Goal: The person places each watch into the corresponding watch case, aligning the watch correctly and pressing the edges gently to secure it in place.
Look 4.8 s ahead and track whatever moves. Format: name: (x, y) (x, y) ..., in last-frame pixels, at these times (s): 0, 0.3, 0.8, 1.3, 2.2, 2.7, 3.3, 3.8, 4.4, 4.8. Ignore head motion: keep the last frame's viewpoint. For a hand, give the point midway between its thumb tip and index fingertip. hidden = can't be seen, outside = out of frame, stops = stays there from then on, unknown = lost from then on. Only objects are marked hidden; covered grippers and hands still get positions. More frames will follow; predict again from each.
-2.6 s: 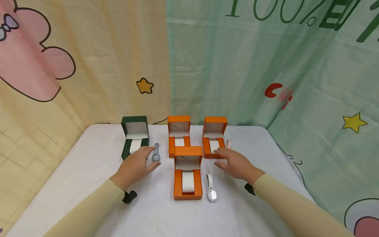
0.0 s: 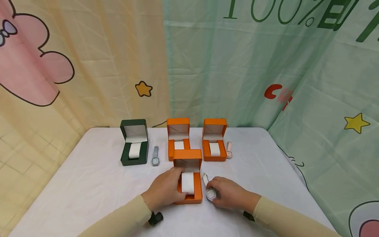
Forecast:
white wristwatch: (211, 193) (211, 190) (212, 183) (210, 174) (202, 168) (201, 168) (200, 167) stops
white watch cushion: (188, 183) (187, 181) (185, 179) (185, 169) (189, 162) stops
left hand: (184, 185) (184, 183) (182, 182) (181, 171) (185, 163) stops
right hand: (208, 198) (209, 195) (209, 188) (207, 179) (199, 172) (198, 172) (197, 171) (196, 164) stops

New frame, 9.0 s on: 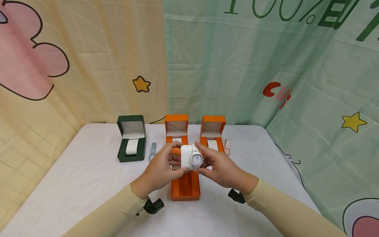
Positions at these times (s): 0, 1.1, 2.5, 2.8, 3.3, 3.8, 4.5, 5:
right hand: (194, 158) (191, 160) (191, 160) (190, 160) stops

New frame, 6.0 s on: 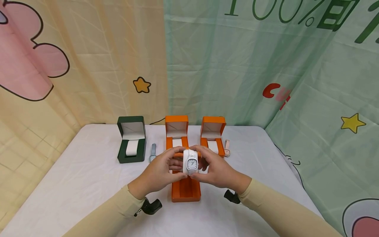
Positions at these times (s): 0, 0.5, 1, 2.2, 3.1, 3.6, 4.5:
white wristwatch: (192, 164) (190, 166) (190, 172) (188, 181) stops
white watch cushion: (187, 162) (186, 164) (185, 171) (184, 180) (184, 181) stops
left hand: (185, 162) (185, 165) (183, 172) (182, 180) (182, 183) stops
right hand: (187, 163) (190, 165) (191, 172) (188, 181) (187, 184) stops

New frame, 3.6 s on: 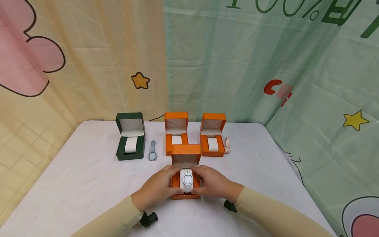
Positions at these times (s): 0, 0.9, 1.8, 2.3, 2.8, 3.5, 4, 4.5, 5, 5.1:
left hand: (182, 182) (181, 182) (180, 182) (181, 183) (180, 181) (170, 147) (176, 149) (176, 150) (176, 152) (176, 153)
right hand: (188, 183) (187, 183) (187, 183) (189, 182) (190, 182) (200, 145) (195, 147) (194, 148) (195, 151) (195, 152)

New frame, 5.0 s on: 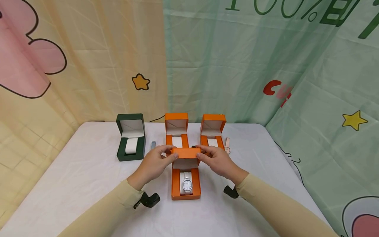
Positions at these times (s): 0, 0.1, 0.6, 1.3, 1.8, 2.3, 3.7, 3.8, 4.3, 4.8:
left hand: (176, 153) (176, 153) (176, 156) (177, 161) (177, 164) (177, 167) (177, 178) (177, 179) (177, 183) (177, 186)
right hand: (195, 151) (195, 152) (195, 155) (195, 161) (195, 163) (195, 167) (194, 177) (194, 178) (194, 182) (194, 185)

